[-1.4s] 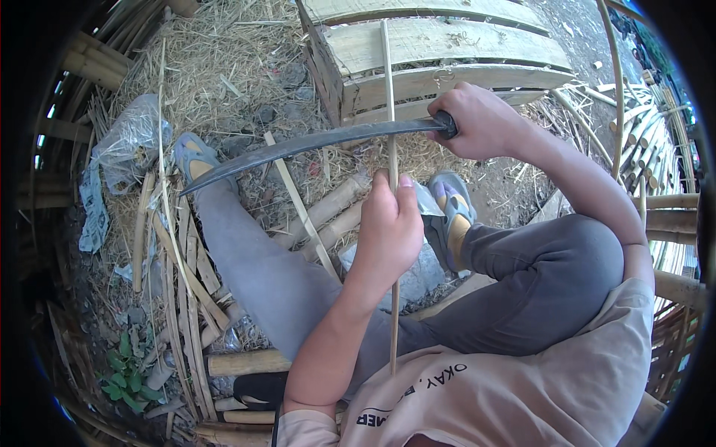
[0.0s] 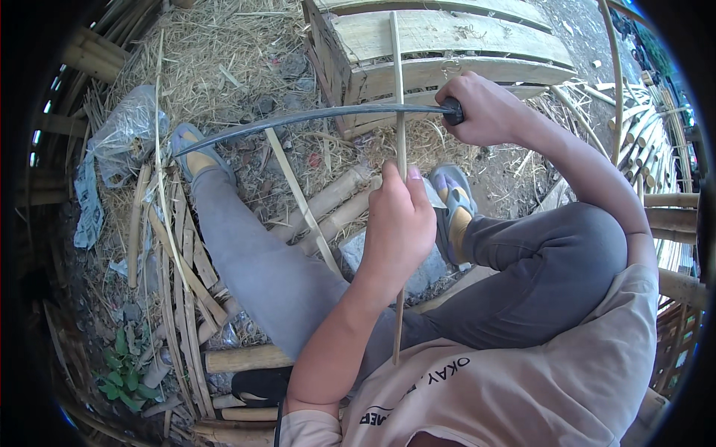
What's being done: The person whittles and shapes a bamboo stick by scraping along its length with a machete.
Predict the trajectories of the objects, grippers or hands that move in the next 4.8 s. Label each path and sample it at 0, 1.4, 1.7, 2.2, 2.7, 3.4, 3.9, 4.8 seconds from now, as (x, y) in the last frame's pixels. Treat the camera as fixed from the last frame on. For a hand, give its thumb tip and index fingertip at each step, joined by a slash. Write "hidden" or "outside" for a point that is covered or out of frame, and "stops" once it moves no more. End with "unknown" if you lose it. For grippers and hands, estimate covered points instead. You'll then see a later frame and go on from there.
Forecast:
machete: (319, 113) (362, 63) (326, 100) (335, 92) (387, 42) (334, 129) (385, 56) (341, 124)
left hand: (415, 166)/(408, 183) (416, 172)/(412, 195) (419, 174)/(412, 196) (410, 178)/(406, 192) (413, 183)/(413, 201) (399, 181)/(392, 187) stops
right hand: (454, 121)/(448, 106) (473, 102)/(471, 99) (456, 107)/(451, 98) (464, 98)/(460, 91) (486, 93)/(489, 91) (466, 115)/(460, 107) (493, 85)/(492, 79) (465, 107)/(458, 98)

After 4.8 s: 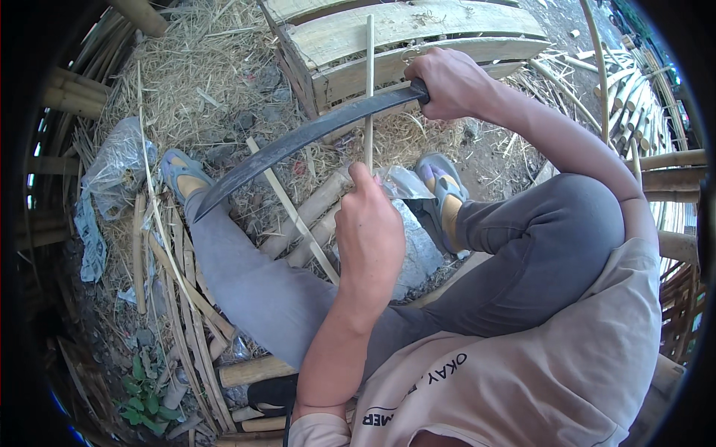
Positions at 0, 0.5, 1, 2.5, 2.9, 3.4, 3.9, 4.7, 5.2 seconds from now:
machete: (313, 131) (326, 114) (369, 37) (405, 20) (309, 96) (321, 97) (365, 34) (316, 118) (333, 72)
left hand: (377, 182)/(369, 185) (380, 179)/(369, 178) (381, 187)/(373, 188) (383, 181)/(375, 188) (390, 174)/(382, 185) (385, 175)/(377, 181) (387, 176)/(377, 180) (384, 187)/(370, 184) (382, 186)/(368, 180)
right hand: (434, 93)/(426, 86) (446, 82)/(444, 76) (472, 67)/(469, 63) (434, 76)/(450, 75) (430, 96)/(426, 82) (442, 84)/(436, 74) (468, 68)/(466, 62) (438, 88)/(428, 77) (448, 66)/(450, 61)

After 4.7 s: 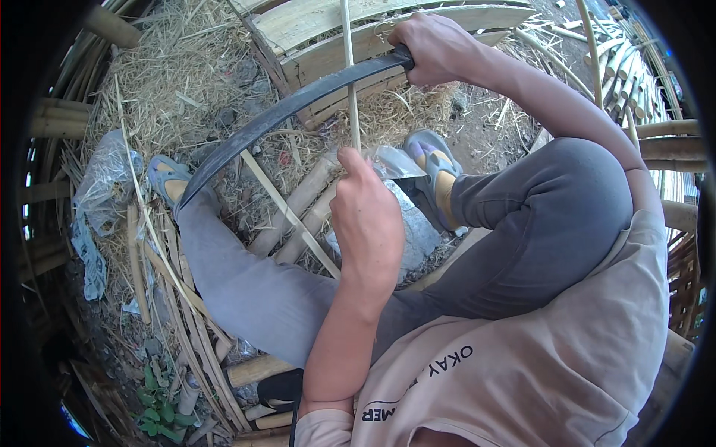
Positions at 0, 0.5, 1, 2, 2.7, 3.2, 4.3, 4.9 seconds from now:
machete: (293, 104) (307, 55) outside (288, 71) (338, 29) outside (304, 71) outside
thin bamboo stick: (357, 145) (359, 140) (361, 151) (354, 150) (359, 153) (363, 163) (373, 153) (364, 159)
left hand: (368, 168)/(354, 166) (366, 167)/(351, 162) (369, 169)/(360, 172) (365, 158)/(363, 175) (369, 161)/(361, 171) (375, 174)/(371, 186) (382, 148)/(381, 173) (377, 162)/(374, 178)
right hand: (418, 60)/(408, 50) (428, 37)/(430, 32) (457, 11)/(454, 13) (416, 48)/(411, 38) (458, 19)/(454, 14) outside (432, 51)/(420, 40) (473, 2)/outside

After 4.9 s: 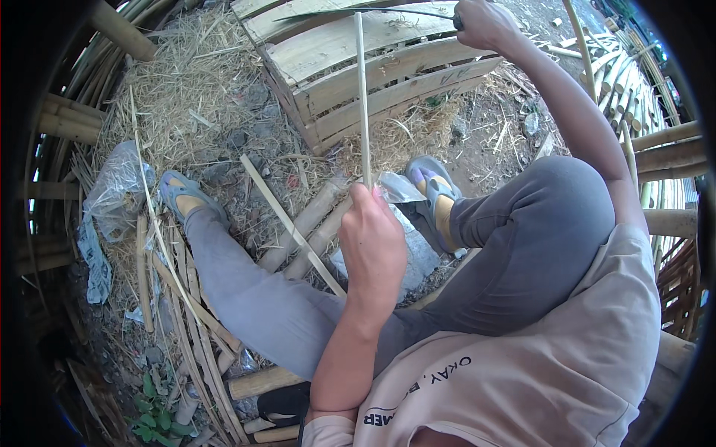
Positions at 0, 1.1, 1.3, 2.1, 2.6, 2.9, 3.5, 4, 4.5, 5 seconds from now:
machete: (375, 9) (314, 75) outside (369, 24) (343, 56) (358, 45) (357, 47) (361, 51) stops
right hand: (468, 31)/(467, 28) (428, 61)/(429, 55) (454, 29)/(463, 23) (460, 104)/(450, 96) (445, 119)/(440, 108) (443, 118)/(439, 108) (434, 121)/(434, 114) (429, 125)/(428, 119) (425, 129)/(429, 126) (423, 131)/(426, 128)

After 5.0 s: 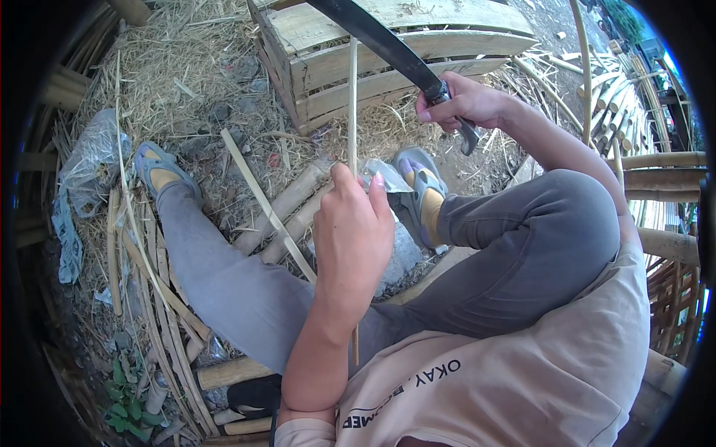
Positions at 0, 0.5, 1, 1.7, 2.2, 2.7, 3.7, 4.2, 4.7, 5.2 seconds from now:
machete: (369, 31) (369, 30) (370, 30) (372, 34) (288, 93) (293, 132) (299, 149) (312, 113) (299, 112) (299, 108)
thin bamboo stick: (352, 171) (353, 171) (353, 171) (352, 171) (350, 148) (365, 142) (365, 145) (361, 153) (362, 153) (368, 157)
left hand: (375, 182)/(357, 188) (376, 182)/(356, 188) (377, 182)/(356, 190) (372, 175)/(356, 189) (362, 151)/(356, 165) (376, 151)/(369, 163) (374, 159)/(366, 165) (371, 161)/(363, 171) (370, 163)/(362, 172) (377, 170)/(366, 176)
right hand: (422, 121)/(426, 118) (420, 122)/(424, 119) (421, 123)/(423, 121) (417, 117)/(427, 118) (400, 135)/(426, 122) (428, 113)/(419, 99) (430, 113)/(426, 104) (440, 96)/(431, 81) (432, 104)/(424, 95) (435, 116)/(434, 110)

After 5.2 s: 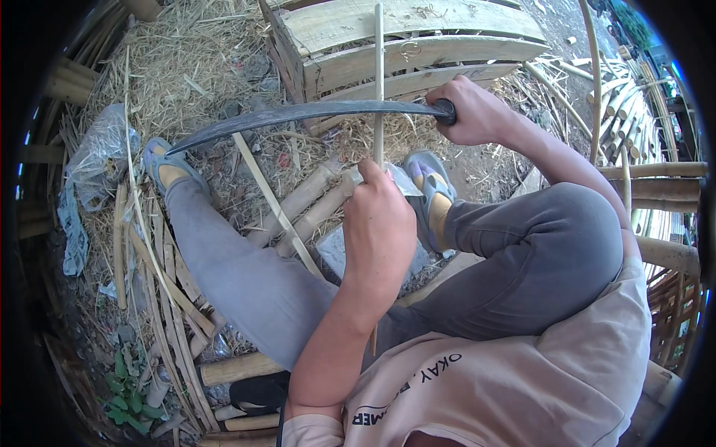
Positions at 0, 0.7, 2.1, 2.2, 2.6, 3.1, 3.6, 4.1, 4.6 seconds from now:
machete: (311, 110) (305, 124) (307, 92) (305, 105) (304, 134) (299, 172) (298, 141) (314, 133) (293, 152)
left hand: (388, 174)/(377, 180) (392, 177)/(379, 180) (376, 155)/(391, 175) (377, 155)/(395, 181) (386, 160)/(403, 185) (384, 158)/(401, 181) (384, 161)/(400, 187) (377, 162)/(392, 188) (385, 160)/(391, 183)
right hand: (447, 121)/(445, 115) (427, 122)/(434, 112) (429, 146)/(434, 119) (430, 144)/(438, 121) (429, 144)/(445, 129) (436, 135)/(437, 130) (441, 120)/(435, 112) (448, 109)/(439, 95) (421, 125)/(431, 119)

